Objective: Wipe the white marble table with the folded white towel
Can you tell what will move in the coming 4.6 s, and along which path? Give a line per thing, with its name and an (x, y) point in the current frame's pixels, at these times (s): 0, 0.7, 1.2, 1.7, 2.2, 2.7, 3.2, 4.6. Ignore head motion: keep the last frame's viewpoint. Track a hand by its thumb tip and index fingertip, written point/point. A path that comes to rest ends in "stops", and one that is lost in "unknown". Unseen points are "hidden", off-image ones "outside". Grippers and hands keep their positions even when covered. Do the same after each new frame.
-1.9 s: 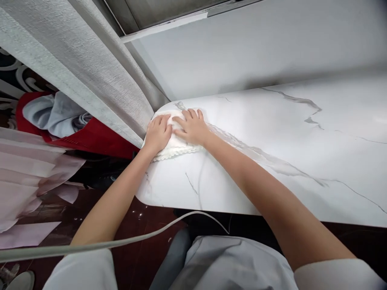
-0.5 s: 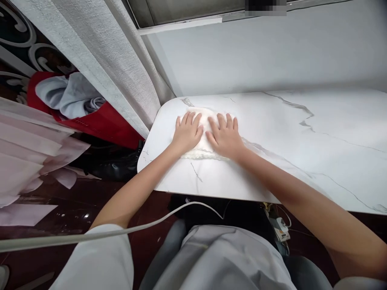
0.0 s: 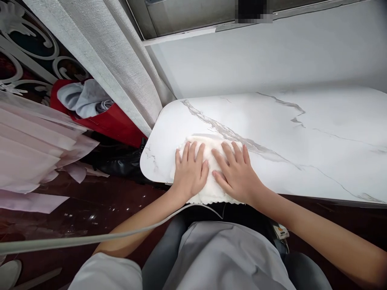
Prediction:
folded white towel: (210, 172) (219, 135) (223, 110) (237, 107) (245, 128) (253, 166) (278, 177) (259, 106)
left hand: (205, 161)/(205, 145) (215, 124)/(216, 116) (222, 99)/(224, 95) (235, 95)/(236, 91) (244, 113)/(242, 105) (253, 155)/(245, 139) (279, 166)/(272, 146) (256, 93)/(257, 90)
right hand: (213, 172)/(212, 152) (222, 123)/(218, 116) (228, 100)/(227, 96) (242, 93)/(239, 92) (251, 112)/(249, 105) (259, 151)/(252, 138) (281, 161)/(271, 146) (261, 93)/(257, 89)

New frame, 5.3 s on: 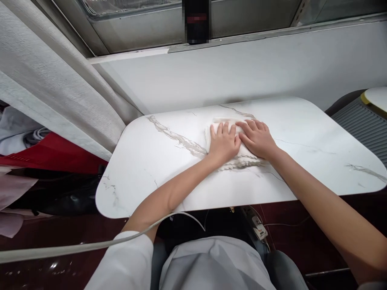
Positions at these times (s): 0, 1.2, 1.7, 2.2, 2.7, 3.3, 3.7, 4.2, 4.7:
folded white towel: (238, 145) (254, 146) (242, 118) (246, 114) (266, 135) (302, 182) (313, 178) (275, 131) (267, 113)
left hand: (237, 136)/(234, 125) (254, 137)/(251, 125) (239, 108)/(241, 102) (245, 104)/(244, 100) (267, 126)/(262, 116) (309, 177)/(299, 155) (323, 172)/(314, 152) (276, 121)/(274, 113) (268, 100)/(268, 97)
right hand: (241, 133)/(235, 125) (255, 132)/(247, 124) (242, 107)/(238, 102) (248, 102)/(243, 98) (268, 122)/(262, 115) (305, 171)/(296, 150) (322, 162)/(307, 143) (277, 115)/(269, 111) (270, 98)/(265, 96)

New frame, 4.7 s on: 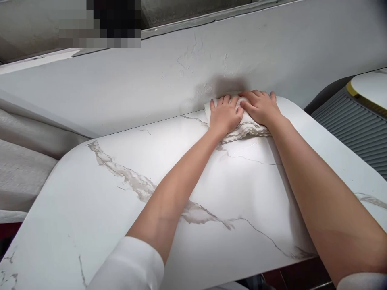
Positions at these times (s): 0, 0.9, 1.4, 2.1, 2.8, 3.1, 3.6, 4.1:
folded white towel: (241, 119) (276, 127) (322, 183) (349, 219) (282, 135) (268, 118) (256, 114) (269, 142)
left hand: (239, 106)/(239, 100) (277, 118)/(269, 108) (336, 176)/(317, 152) (376, 225)/(348, 184) (285, 129)/(280, 119) (269, 109)/(265, 103) (254, 106)/(252, 97) (270, 138)/(262, 122)
right hand: (242, 101)/(237, 97) (277, 109)/(277, 101) (331, 158)/(325, 143) (357, 186)/(344, 165) (283, 111)/(285, 105) (268, 96)/(274, 92) (258, 94)/(268, 90) (273, 121)/(272, 108)

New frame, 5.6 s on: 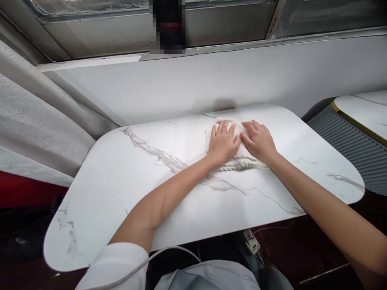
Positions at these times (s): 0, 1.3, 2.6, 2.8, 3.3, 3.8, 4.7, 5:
folded white towel: (238, 147) (214, 132) (190, 179) (186, 158) (187, 135) (185, 128) (168, 162) (160, 206)
left hand: (238, 135)/(234, 125) (210, 123)/(207, 116) (185, 170)/(183, 153) (182, 148)/(182, 136) (181, 124)/(184, 118) (178, 116)/(182, 115) (161, 151)/(164, 141) (154, 197)/(157, 176)
right hand: (242, 133)/(240, 125) (214, 122)/(214, 113) (191, 165)/(190, 150) (188, 144)/(187, 134) (187, 123)/(188, 116) (184, 115)/(187, 113) (169, 154)/(173, 142) (160, 200)/(166, 175)

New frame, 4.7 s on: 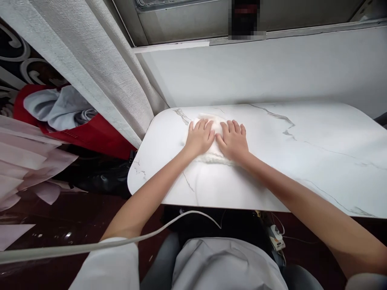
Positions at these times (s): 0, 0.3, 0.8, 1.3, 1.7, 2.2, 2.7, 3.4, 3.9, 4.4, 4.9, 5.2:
folded white towel: (213, 142) (209, 175) (187, 184) (194, 138) (190, 124) (179, 117) (175, 118) (162, 156) (155, 181) (166, 150) (173, 129) (176, 120)
left hand: (211, 131)/(212, 122) (208, 165)/(208, 151) (185, 170)/(188, 157) (192, 127)/(195, 121) (188, 113)/(191, 109) (176, 106)/(179, 102) (173, 109)/(176, 105) (159, 145)/(162, 137) (148, 167)/(153, 155) (162, 138)/(163, 130) (171, 118)/(173, 113) (175, 110)/(177, 105)
right hand: (218, 134)/(220, 125) (212, 169)/(215, 151) (188, 181)/(190, 159) (195, 132)/(197, 123) (193, 117)/(193, 110) (182, 109)/(183, 103) (178, 113)/(181, 105) (163, 152)/(169, 137) (152, 180)/(158, 159) (168, 142)/(167, 132) (177, 122)/(176, 115) (180, 113)/(180, 106)

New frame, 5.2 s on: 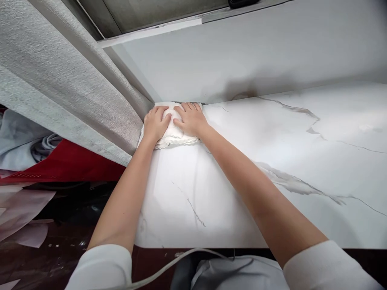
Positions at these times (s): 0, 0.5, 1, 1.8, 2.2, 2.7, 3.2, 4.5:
folded white towel: (171, 126) (178, 122) (190, 137) (222, 224) (218, 180) (207, 131) (212, 116) (250, 198)
left hand: (168, 115)/(170, 108) (174, 108)/(176, 103) (185, 125)/(186, 117) (217, 207)/(209, 181) (212, 166)/(208, 149) (203, 118)/(203, 110) (209, 102)/(208, 97) (252, 184)/(244, 162)
right hand: (175, 118)/(174, 110) (180, 111)/(181, 104) (193, 131)/(194, 118) (229, 220)/(221, 186) (221, 172)/(212, 154) (211, 117)/(211, 107) (217, 101)/(217, 97) (258, 181)/(254, 157)

